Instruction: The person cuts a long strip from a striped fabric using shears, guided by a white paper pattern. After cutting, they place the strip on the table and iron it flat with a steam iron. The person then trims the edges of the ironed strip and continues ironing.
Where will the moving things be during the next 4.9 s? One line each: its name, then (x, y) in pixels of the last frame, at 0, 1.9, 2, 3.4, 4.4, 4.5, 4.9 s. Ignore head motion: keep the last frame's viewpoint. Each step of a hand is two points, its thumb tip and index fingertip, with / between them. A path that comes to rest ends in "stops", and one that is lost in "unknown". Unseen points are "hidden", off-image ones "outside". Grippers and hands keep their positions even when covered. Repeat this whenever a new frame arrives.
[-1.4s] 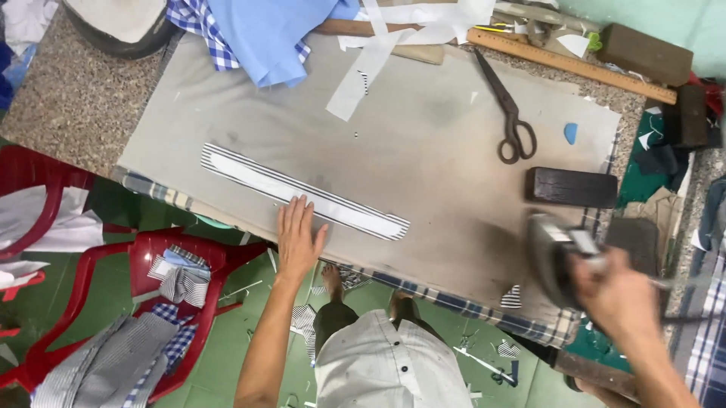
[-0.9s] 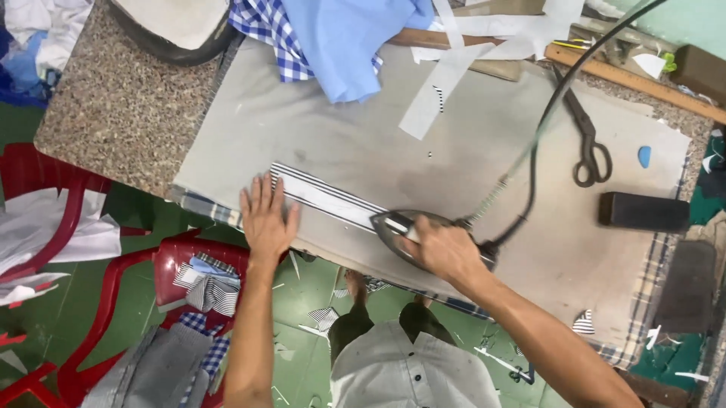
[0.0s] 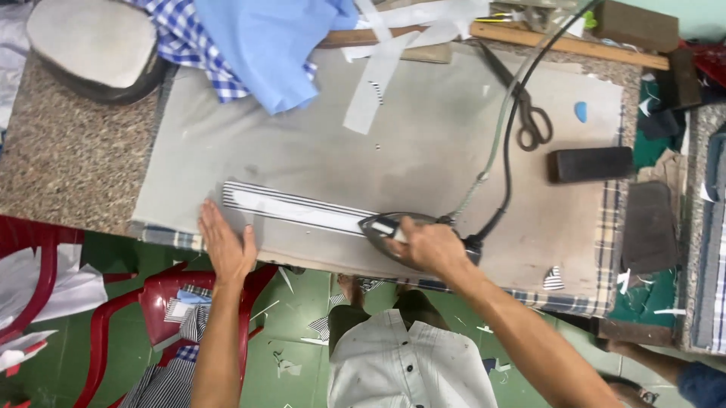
steam iron: (415, 239) (550, 221) stops
large metal shears: (523, 100) (523, 100) (523, 100) (539, 101) (464, 323) (462, 319) (458, 307)
striped fabric strip with white interfacing: (329, 215) (329, 215) (329, 215) (329, 215) (355, 228) (355, 228) (365, 230)
left hand: (250, 227)/(213, 202) (466, 260)/(466, 250) (464, 258)/(463, 245) (414, 232)/(407, 223) (450, 236)/(444, 238) (449, 236)/(443, 238) (413, 208)/(418, 213)

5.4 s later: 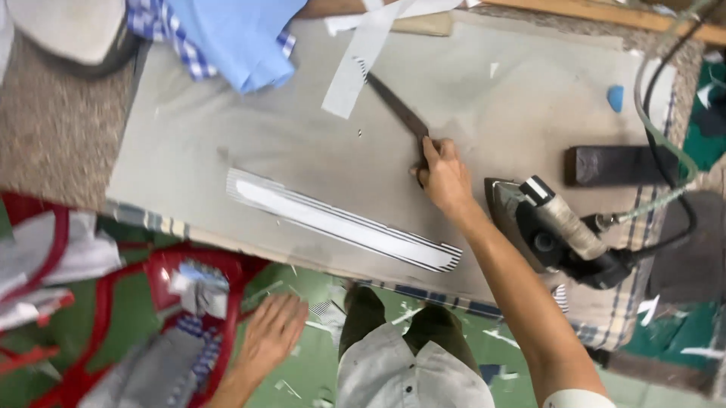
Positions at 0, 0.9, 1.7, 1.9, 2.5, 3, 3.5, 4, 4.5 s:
left hand: (301, 316)/(305, 302) (458, 299)/(436, 265) (447, 275)/(454, 259) (459, 281)/(459, 262) (464, 288)/(462, 268) (459, 283)/(459, 269) (460, 280)/(460, 269) (458, 278)/(465, 261) (463, 287)/(466, 269)
right hand: (424, 172)/(427, 140) (518, 331)/(523, 309) (459, 289)/(457, 267) (488, 289)/(481, 273) (543, 230)/(551, 207) (466, 272)/(471, 259) (471, 271)/(467, 265) (475, 288)/(466, 274) (535, 216)/(555, 188)

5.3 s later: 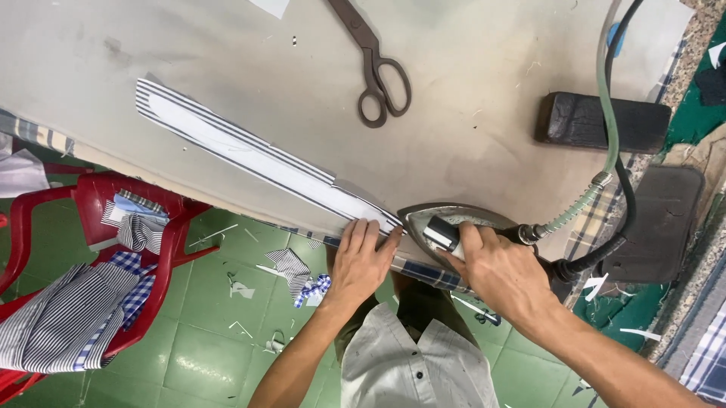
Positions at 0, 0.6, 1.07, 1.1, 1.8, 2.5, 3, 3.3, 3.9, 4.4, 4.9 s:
steam iron: (476, 243) (478, 243) (458, 225) (458, 224) (461, 232) (459, 231) (433, 206) (432, 209) (476, 238) (472, 230) (426, 204)
large metal shears: (369, 46) (369, 46) (369, 46) (369, 46) (386, 0) (388, 6) stops
left hand: (394, 246)/(398, 230) (384, 226)/(389, 210) (386, 242)/(387, 221) (385, 243)/(386, 222) (444, 116)/(436, 72) (375, 230)/(374, 195) (365, 244)/(364, 209) (347, 232)/(333, 203) (356, 215)/(360, 192) (372, 231)/(367, 201) (366, 241)/(359, 213)
right hand: (451, 256)/(466, 231) (457, 260)/(465, 236) (440, 242)/(447, 221) (441, 244)/(448, 223) (433, 256)/(438, 229) (432, 253)/(442, 230) (415, 227)/(423, 204) (417, 229)/(422, 206) (464, 256)/(473, 230) (456, 244)/(467, 223) (410, 223)/(416, 200)

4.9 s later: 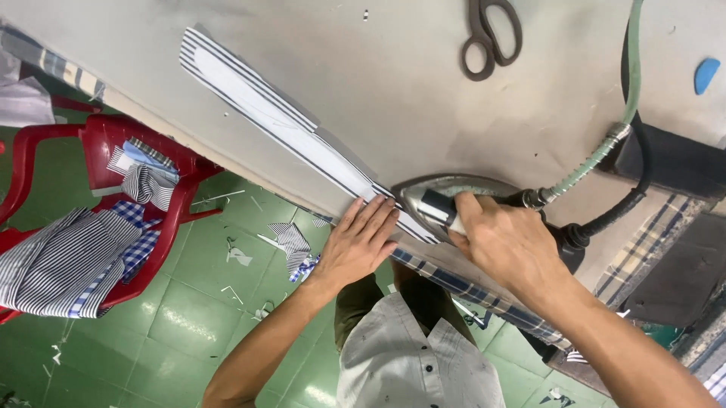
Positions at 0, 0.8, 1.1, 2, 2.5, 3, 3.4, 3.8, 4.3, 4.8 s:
steam iron: (479, 218) (475, 221) (475, 221) (443, 195) (415, 173) (416, 176) (415, 174) (404, 163) (397, 165) (400, 170)
dark rectangular block: (665, 162) (665, 162) (665, 162) (665, 162) (665, 162) (665, 162) (665, 162) (665, 162) (665, 162) (631, 174)
left hand: (400, 241)/(399, 211) (369, 215)/(368, 178) (367, 213)/(365, 178) (344, 179)/(345, 156) (341, 195)/(335, 174) (311, 166)/(310, 149) (326, 177)/(319, 149) (324, 181)/(315, 156) (276, 155)/(242, 128) (278, 156)/(241, 128)
right hand: (458, 234)/(467, 211) (491, 278)/(504, 237) (553, 279)/(512, 232) (404, 207)/(429, 184) (368, 183)/(400, 168) (363, 187)/(397, 163) (361, 184)/(389, 154) (345, 170)/(376, 150) (396, 181)/(415, 143) (559, 233)/(590, 222)

